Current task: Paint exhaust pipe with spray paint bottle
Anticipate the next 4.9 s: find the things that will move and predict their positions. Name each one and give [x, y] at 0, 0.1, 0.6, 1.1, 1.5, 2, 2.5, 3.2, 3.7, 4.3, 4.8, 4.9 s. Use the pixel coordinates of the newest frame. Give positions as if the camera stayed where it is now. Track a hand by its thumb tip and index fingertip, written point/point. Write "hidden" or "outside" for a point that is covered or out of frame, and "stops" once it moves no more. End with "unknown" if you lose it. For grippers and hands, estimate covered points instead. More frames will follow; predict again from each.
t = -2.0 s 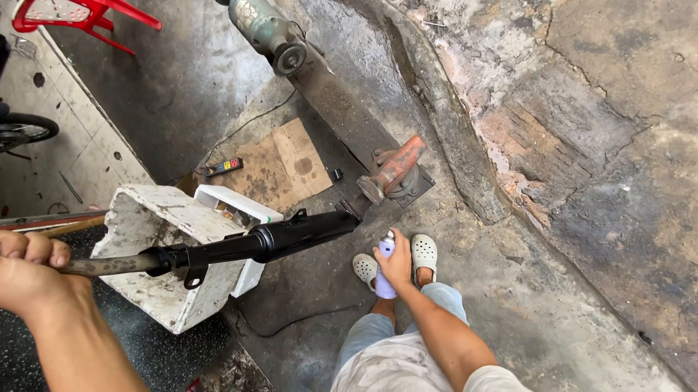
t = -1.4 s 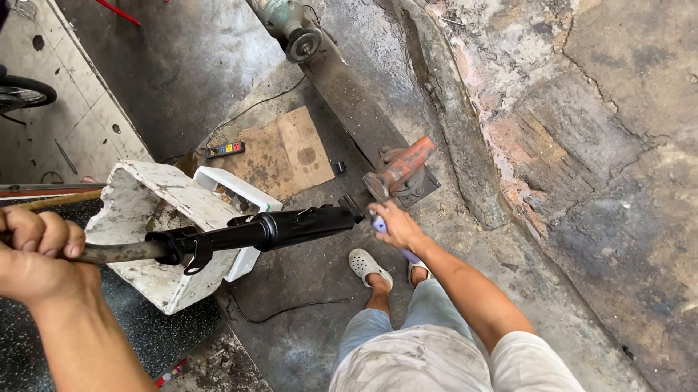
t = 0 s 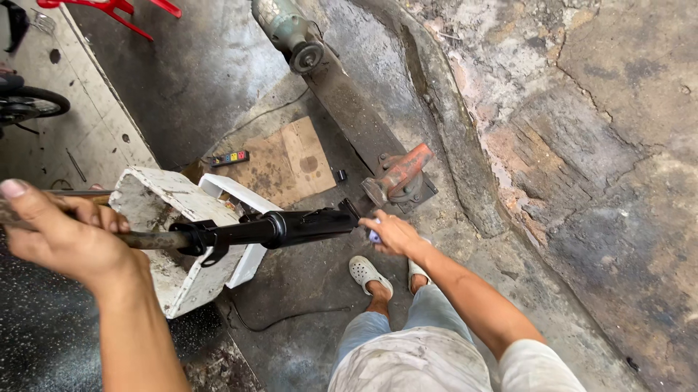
black motorcycle exhaust pipe: [209, 236] [213, 237] [224, 230] [226, 221] [203, 218] [186, 215] [188, 213] [190, 213] [191, 219] [185, 229] [186, 226] [175, 241]
lavender spray paint can: [381, 235] [364, 240] [359, 278] [383, 237] [378, 238] [379, 235] [374, 232] [357, 239] [369, 239] [362, 235] [330, 272] [316, 249]
left hand: [13, 198]/[52, 214] [25, 190]/[82, 221] [97, 146]/[120, 205] [109, 219]/[100, 262] [52, 218]/[60, 247] [54, 223]/[50, 259] [41, 237]/[42, 260] [84, 223]/[78, 243] [95, 225]/[91, 249] [96, 231]/[91, 257] [146, 193]/[142, 217] [128, 192]/[128, 221]
right hand: [379, 252]/[360, 225] [361, 261]/[346, 230] [358, 301]/[333, 274] [371, 251]/[369, 221] [370, 255]/[362, 226] [361, 234]/[363, 209] [357, 232]/[359, 205] [350, 262]/[329, 238] [361, 258]/[339, 239] [363, 257]/[340, 231] [327, 295]/[297, 273] [316, 275]/[291, 244]

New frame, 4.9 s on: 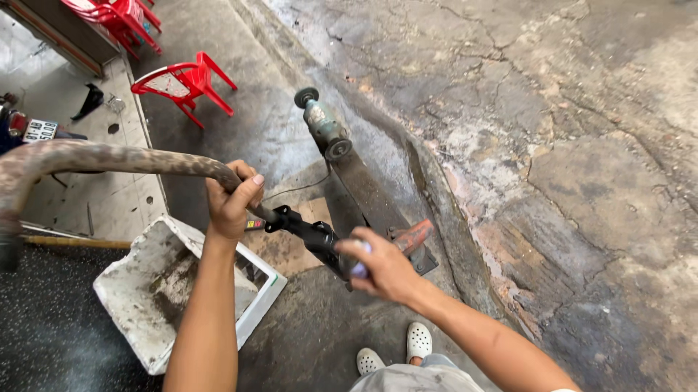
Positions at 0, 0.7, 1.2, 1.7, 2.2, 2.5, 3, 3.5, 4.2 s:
black motorcycle exhaust pipe: [276, 219] [264, 238] [274, 234] [298, 216] [305, 208] [311, 207] [309, 211] [298, 215] [273, 227]
lavender spray paint can: [356, 260] [336, 258] [341, 276] [345, 269] [344, 264] [368, 222] [394, 217] [387, 228] [343, 292]
left hand: [262, 179]/[252, 199] [274, 132]/[267, 169] [250, 112]/[247, 132] [229, 100]/[249, 114] [237, 100]/[254, 112] [260, 104]/[274, 109] [278, 113]/[264, 103] [257, 107]/[260, 105] [284, 104]/[266, 147]
right hand: [351, 286]/[340, 251] [323, 273]/[324, 237] [338, 291]/[320, 266] [336, 281]/[328, 265] [341, 277]/[324, 256] [360, 232]/[359, 203] [379, 222]/[395, 192] [369, 235]/[386, 199] [334, 314]/[324, 291]

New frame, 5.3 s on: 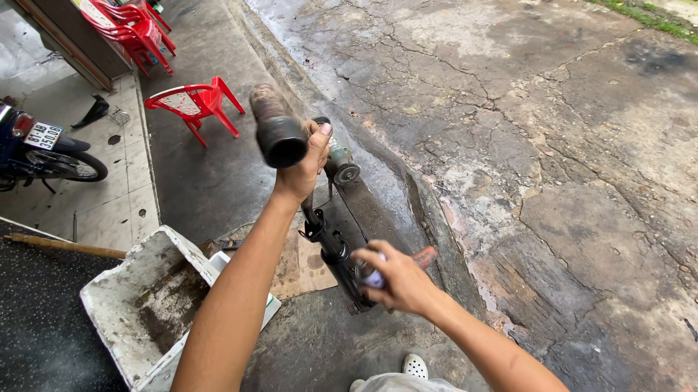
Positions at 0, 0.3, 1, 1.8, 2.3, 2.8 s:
black motorcycle exhaust pipe: [312, 221] [310, 216] [312, 211] [319, 231] [350, 225] [284, 239]
lavender spray paint can: [372, 273] [369, 268] [459, 345] [464, 363] [455, 357] [389, 323]
left hand: [328, 129]/[325, 152] [304, 126]/[310, 160] [237, 156]/[244, 186] [205, 195]/[183, 222] [247, 173]/[242, 187] [168, 161]/[165, 173]
right hand: [366, 295]/[354, 263] [356, 279]/[362, 249] [448, 325]/[455, 306] [446, 351]/[447, 319] [433, 345]/[436, 312] [378, 342]/[381, 307]

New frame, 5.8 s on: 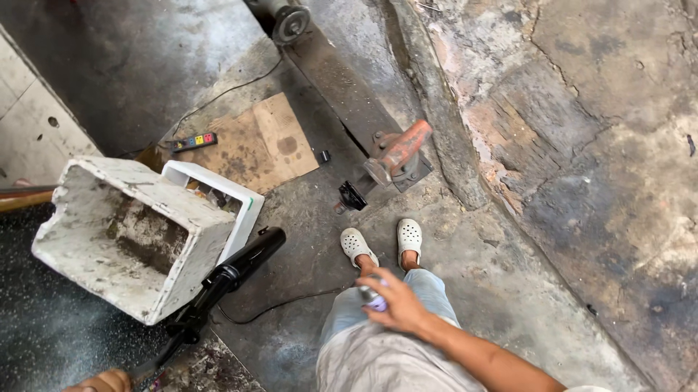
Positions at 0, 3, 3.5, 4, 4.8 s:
black motorcycle exhaust pipe: [193, 319] outside outside outside outside
lavender spray paint can: [374, 297] outside outside outside outside
right hand: [364, 314]/[359, 287] outside outside outside outside

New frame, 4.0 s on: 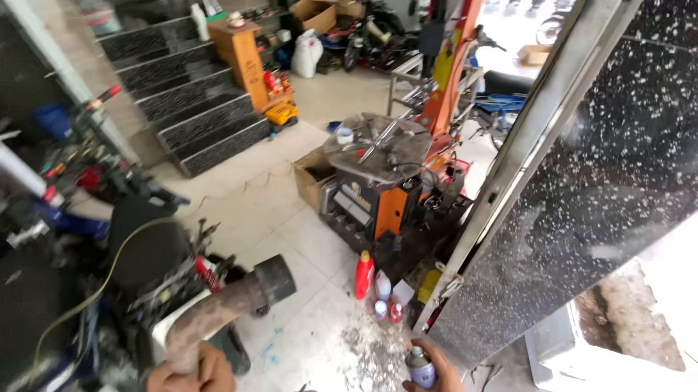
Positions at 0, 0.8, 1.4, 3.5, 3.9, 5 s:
black motorcycle exhaust pipe: [213, 316] [264, 151] [299, 131] [425, 301] outside outside
lavender spray paint can: [421, 371] [402, 269] [404, 217] outside outside outside
left hand: [187, 367]/[177, 387] [252, 168]/[256, 188] [302, 111]/[301, 132] [435, 258]/[435, 265] [600, 335]/[580, 346] outside
right hand: [406, 390]/[413, 347] [385, 271]/[413, 251] [395, 213]/[419, 196] outside outside outside

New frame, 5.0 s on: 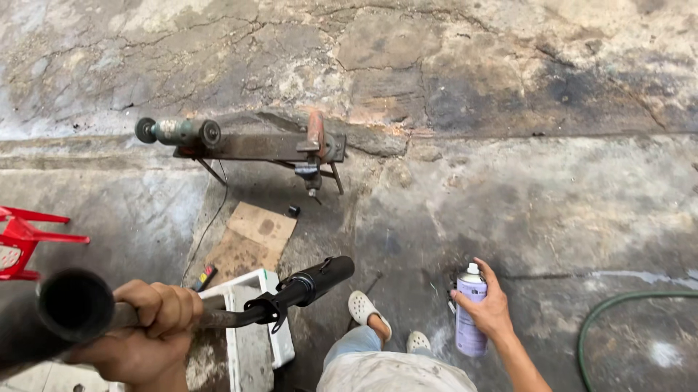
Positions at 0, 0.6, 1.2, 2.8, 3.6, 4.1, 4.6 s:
black motorcycle exhaust pipe: [267, 310] [255, 153] [255, 45] [215, 196] [273, 263] [293, 286] [283, 271]
lavender spray paint can: [471, 313] [430, 236] [415, 157] [395, 180] [396, 179] [410, 191] [408, 192]
left hand: [64, 364]/[141, 328] [174, 130]/[182, 157] [142, 1]/[146, 22] [127, 266]/[153, 275] unknown
right hand: [455, 299]/[475, 265] [417, 225]/[436, 200] [401, 150]/[411, 127] [378, 178]/[378, 152] [387, 190]/[381, 161] [398, 198]/[391, 178] [358, 235]/[351, 225]

